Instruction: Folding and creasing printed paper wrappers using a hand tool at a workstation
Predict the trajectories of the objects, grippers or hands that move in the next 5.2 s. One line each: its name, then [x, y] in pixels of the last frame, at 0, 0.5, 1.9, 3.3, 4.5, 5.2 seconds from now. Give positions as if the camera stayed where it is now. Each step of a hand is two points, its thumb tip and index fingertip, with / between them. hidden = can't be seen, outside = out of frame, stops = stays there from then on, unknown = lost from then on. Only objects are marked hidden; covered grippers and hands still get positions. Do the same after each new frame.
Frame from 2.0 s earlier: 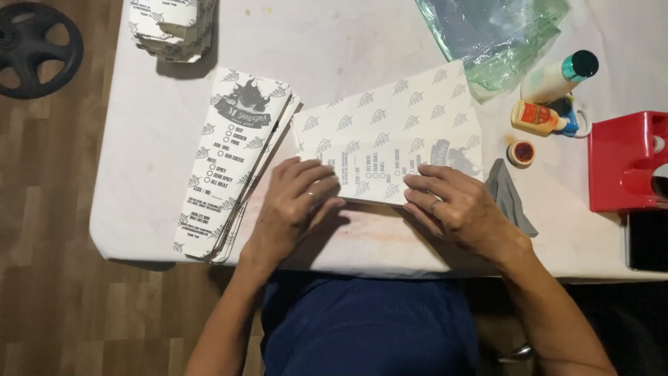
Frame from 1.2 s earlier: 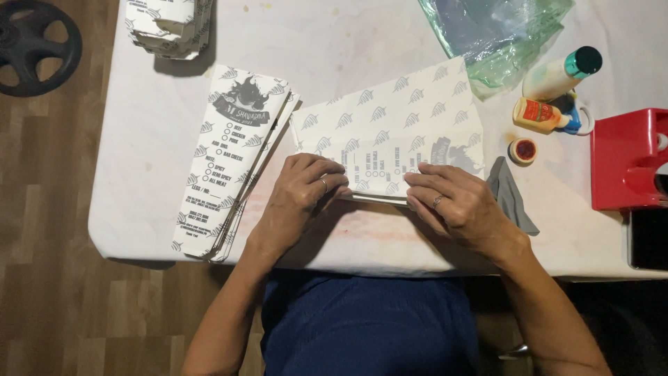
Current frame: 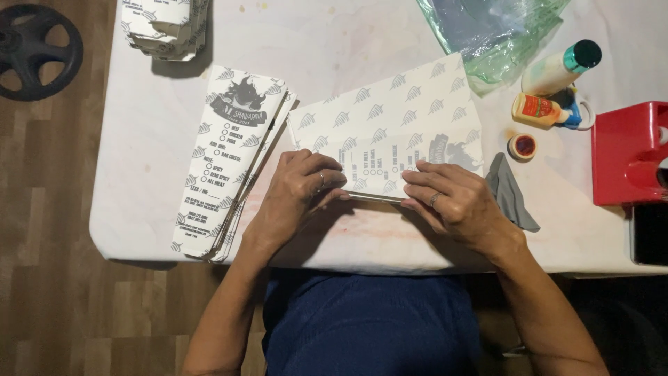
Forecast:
left hand: [351, 192]/[344, 181] [351, 192]/[343, 181] [345, 182]/[342, 181] [311, 170]/[300, 180] [335, 200]/[356, 180] [364, 234]/[376, 187]
right hand: [401, 198]/[405, 192] [402, 197]/[407, 192] [364, 189]/[366, 189] [367, 180]/[368, 173] [404, 184]/[407, 180] [429, 188]/[434, 188]

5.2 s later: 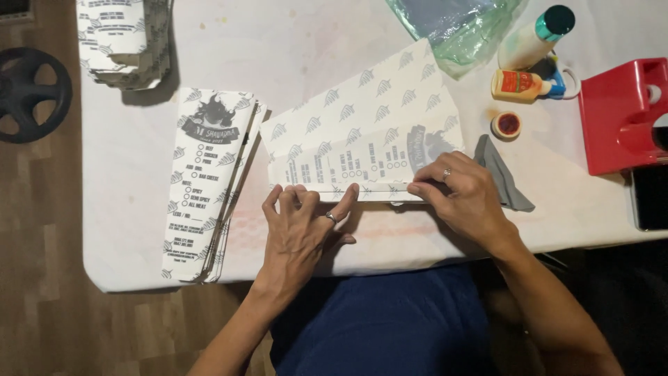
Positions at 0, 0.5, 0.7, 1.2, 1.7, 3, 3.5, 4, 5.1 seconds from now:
printed paper shawarma wrapper: [367, 134] [370, 134] [369, 131] [368, 134] [365, 135] [351, 143] stops
small round red-topped creasing tool: [506, 125] [506, 125] [506, 125] [478, 147] [466, 187] [322, 183] hidden hidden [256, 198]
left hand: [352, 238]/[355, 190] [351, 235]/[352, 189] [352, 232]/[352, 188] [355, 235]/[354, 189] [346, 218]/[351, 188] [351, 223]/[328, 179] [363, 198]/[342, 181] [268, 186]/[256, 177] [349, 214]/[348, 200]
right hand: [410, 183]/[416, 182] [432, 178]/[440, 177] [452, 178]/[457, 178] [455, 146]/[468, 128] [459, 200]/[460, 183] [314, 201]/[309, 166] [367, 205]/[368, 193] [368, 200]/[365, 192] [366, 188]/[367, 191]

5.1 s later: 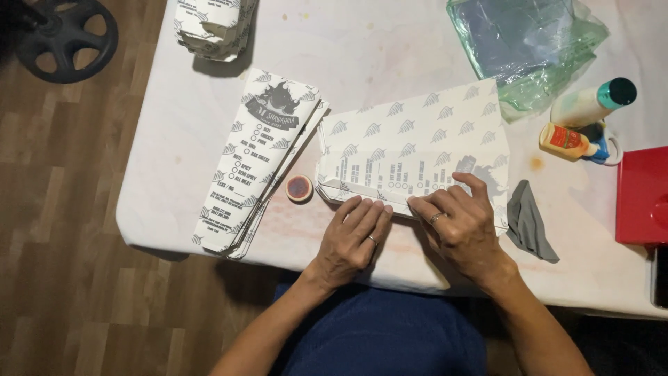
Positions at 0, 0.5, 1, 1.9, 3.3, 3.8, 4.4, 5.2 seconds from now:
printed paper shawarma wrapper: [413, 159] [413, 150] [410, 157] [410, 177] [419, 182] [420, 184] [418, 182] [414, 178]
small round red-topped creasing tool: [300, 188] [300, 188] [300, 188] [300, 188] [300, 188] [300, 188] [300, 188] [393, 155]
left hand: [389, 223]/[394, 210] [410, 217]/[399, 182] [408, 215]/[397, 184] [368, 180]/[370, 174] [371, 186]/[371, 185] [370, 188]/[390, 177] [413, 232]/[400, 206] [400, 220]/[418, 183]
right hand: [413, 202]/[413, 205] [417, 155]/[420, 160] [424, 90]/[428, 93] [401, 187]/[407, 187] [469, 208]/[469, 208] [477, 217]/[471, 209] [416, 195]/[403, 172] [392, 161]/[378, 150]

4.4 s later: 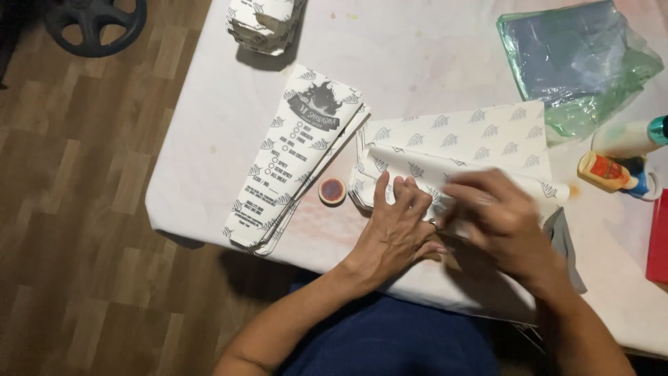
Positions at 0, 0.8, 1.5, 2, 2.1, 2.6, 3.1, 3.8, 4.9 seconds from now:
printed paper shawarma wrapper: [454, 198] [448, 192] [457, 194] [462, 192] [463, 192] [459, 192] [466, 197] [469, 200] [308, 149]
small round red-topped creasing tool: [332, 191] [436, 168] [539, 183] hidden hidden hidden hidden [584, 202] [595, 199]
left hand: [444, 248]/[432, 220] [431, 234]/[456, 200] [431, 228]/[461, 201] [437, 235]/[439, 220] [436, 233]/[440, 220] [441, 234]/[463, 200] [447, 237]/[461, 201] [423, 197]/[430, 189] [302, 194]/[270, 156]
right hand: [456, 212]/[447, 188] [435, 176]/[423, 162] [530, 195]/[529, 170] [353, 160]/[351, 155] [367, 157]/[364, 154] [498, 179]/[495, 167] [447, 168]/[436, 161] [574, 200]/[579, 190] [510, 230]/[515, 214]

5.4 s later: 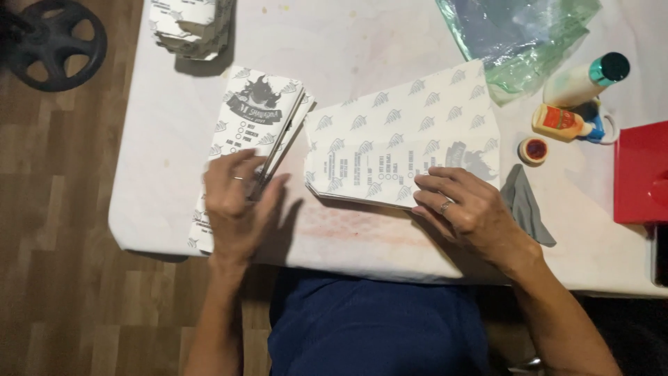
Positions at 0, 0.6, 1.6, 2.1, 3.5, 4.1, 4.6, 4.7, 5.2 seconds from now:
left hand: [285, 175]/[264, 160] [343, 196]/[343, 181] [342, 196]/[340, 181] [343, 196]/[340, 180] [344, 191]/[343, 180] [344, 187]/[342, 178] [344, 186]/[341, 178] [343, 188]/[341, 178] [344, 193]/[342, 179]

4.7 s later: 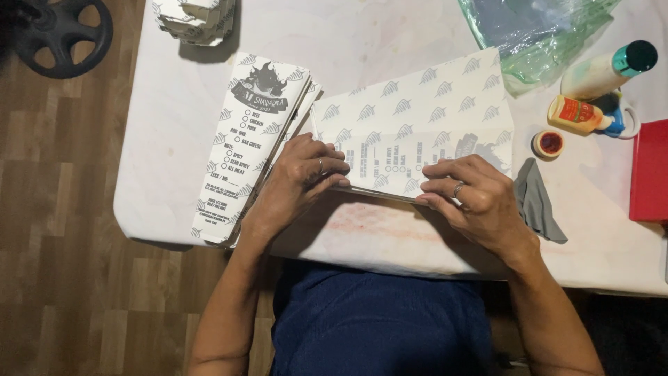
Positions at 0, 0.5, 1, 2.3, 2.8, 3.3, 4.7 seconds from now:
left hand: [350, 179]/[348, 169] [350, 184]/[349, 169] [352, 174]/[348, 167] [351, 185]/[343, 175] [350, 182]/[340, 177] [350, 179]/[344, 176] [338, 183]/[334, 181]
right hand: [418, 194]/[424, 190] [420, 191]/[423, 190] [414, 198]/[422, 190] [416, 193]/[421, 189] [415, 192]/[421, 189] [415, 188]/[422, 189] [387, 188]/[391, 189]

